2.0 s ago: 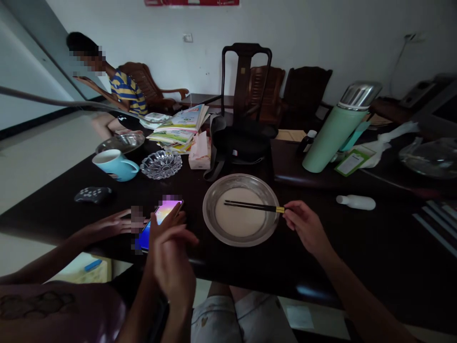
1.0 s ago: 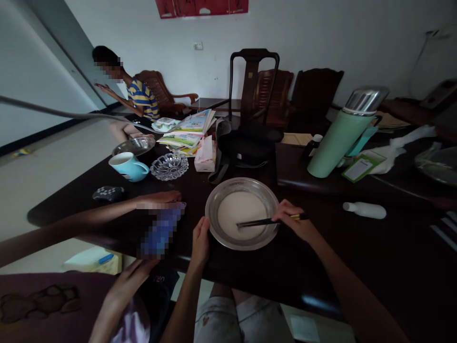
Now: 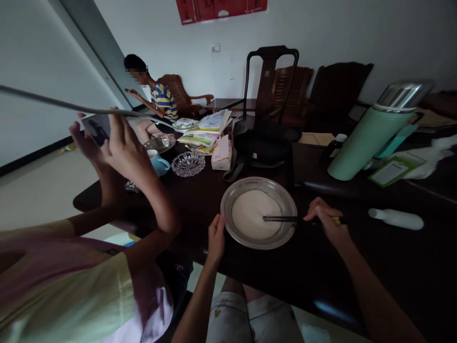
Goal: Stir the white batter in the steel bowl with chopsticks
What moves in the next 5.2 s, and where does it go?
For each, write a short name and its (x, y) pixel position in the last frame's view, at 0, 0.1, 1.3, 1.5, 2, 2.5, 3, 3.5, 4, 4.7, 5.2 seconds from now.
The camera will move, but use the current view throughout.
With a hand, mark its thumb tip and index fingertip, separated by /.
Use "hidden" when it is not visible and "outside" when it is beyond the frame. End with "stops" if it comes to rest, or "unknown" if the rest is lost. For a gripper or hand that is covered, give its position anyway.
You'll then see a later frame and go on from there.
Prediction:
pair of black chopsticks with gold bands: (301, 219) (282, 221) (288, 211) (302, 220) (283, 220) (294, 209) (307, 217) (287, 221) (295, 209) (289, 209) (308, 213)
right hand: (307, 207)/(298, 219) (293, 217)/(288, 222) (296, 213)/(290, 215) (308, 208)/(298, 220) (294, 215)/(288, 221) (298, 209)/(291, 214) (311, 204)/(301, 217) (297, 214)/(291, 221) (299, 210)/(291, 215) (296, 211)/(290, 216) (307, 202)/(298, 213)

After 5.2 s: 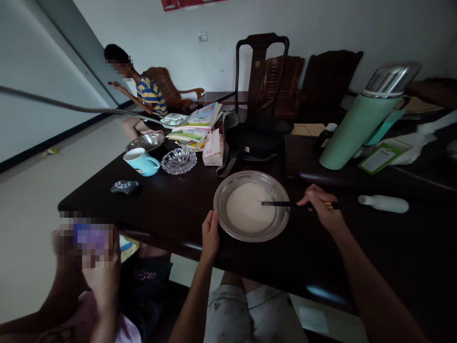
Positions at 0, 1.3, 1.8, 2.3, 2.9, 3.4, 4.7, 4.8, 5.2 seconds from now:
pair of black chopsticks with gold bands: (299, 205) (280, 208) (297, 204) (283, 212) (295, 209) (281, 208) (283, 211) (284, 204) (293, 202)
right hand: (298, 194)/(290, 205) (289, 204)/(284, 211) (297, 196)/(290, 206) (290, 202)/(286, 211) (296, 197)/(291, 209) (288, 204)/(283, 208) (289, 204)/(285, 212) (289, 204)/(285, 210) (294, 198)/(289, 207)

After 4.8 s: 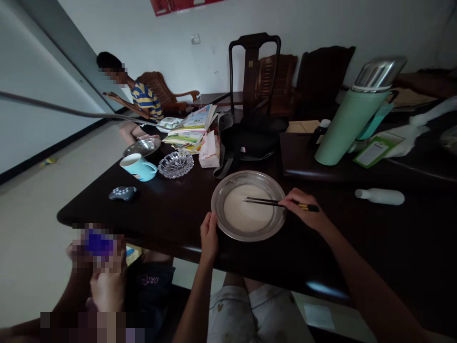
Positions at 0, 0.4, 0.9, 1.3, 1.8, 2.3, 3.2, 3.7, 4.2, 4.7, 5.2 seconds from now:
pair of black chopsticks with gold bands: (281, 203) (290, 201) (286, 212) (280, 210) (289, 201) (285, 210) (290, 203) (280, 211) (286, 202) (283, 211) (285, 203)

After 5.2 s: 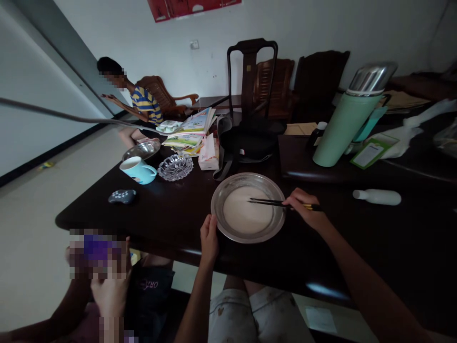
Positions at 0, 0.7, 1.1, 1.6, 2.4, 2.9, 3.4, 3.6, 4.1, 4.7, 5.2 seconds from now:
pair of black chopsticks with gold bands: (284, 204) (286, 203) (289, 206) (280, 213) (283, 206) (287, 212) (276, 211) (291, 207) (279, 212) (290, 208) (277, 210)

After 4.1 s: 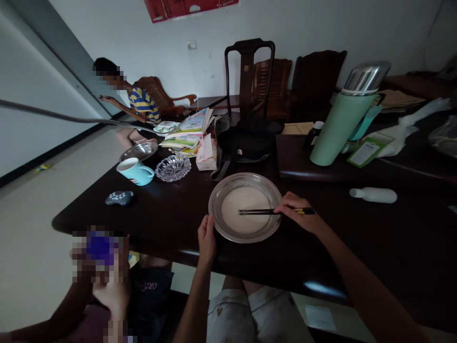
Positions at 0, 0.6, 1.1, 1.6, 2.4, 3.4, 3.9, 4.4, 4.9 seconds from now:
pair of black chopsticks with gold bands: (276, 212) (287, 207) (274, 209) (285, 203) (283, 212) (292, 207) (278, 214) (280, 204) (291, 208)
right hand: (281, 205)/(278, 212) (286, 198)/(280, 208) (279, 205)/(277, 212) (284, 199)/(280, 208) (285, 200)/(279, 210) (291, 196)/(285, 209) (283, 203)/(279, 213) (282, 202)/(279, 210) (289, 197)/(284, 208)

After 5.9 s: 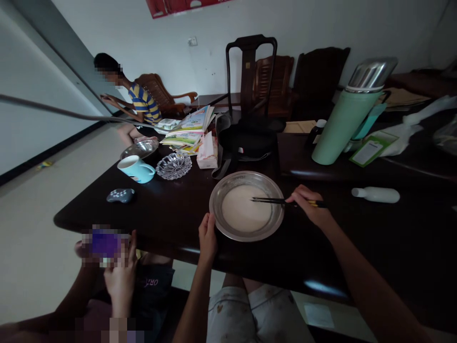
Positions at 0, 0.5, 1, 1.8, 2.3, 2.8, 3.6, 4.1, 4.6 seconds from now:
pair of black chopsticks with gold bands: (288, 202) (283, 211) (280, 200) (290, 205) (275, 209) (287, 201) (285, 210) (280, 202) (291, 207)
right hand: (288, 197)/(283, 206) (285, 201)/(280, 210) (283, 201)/(279, 207) (288, 196)/(283, 207) (281, 204)/(279, 211) (286, 198)/(282, 206) (286, 199)/(282, 210) (284, 199)/(281, 207) (289, 197)/(284, 209)

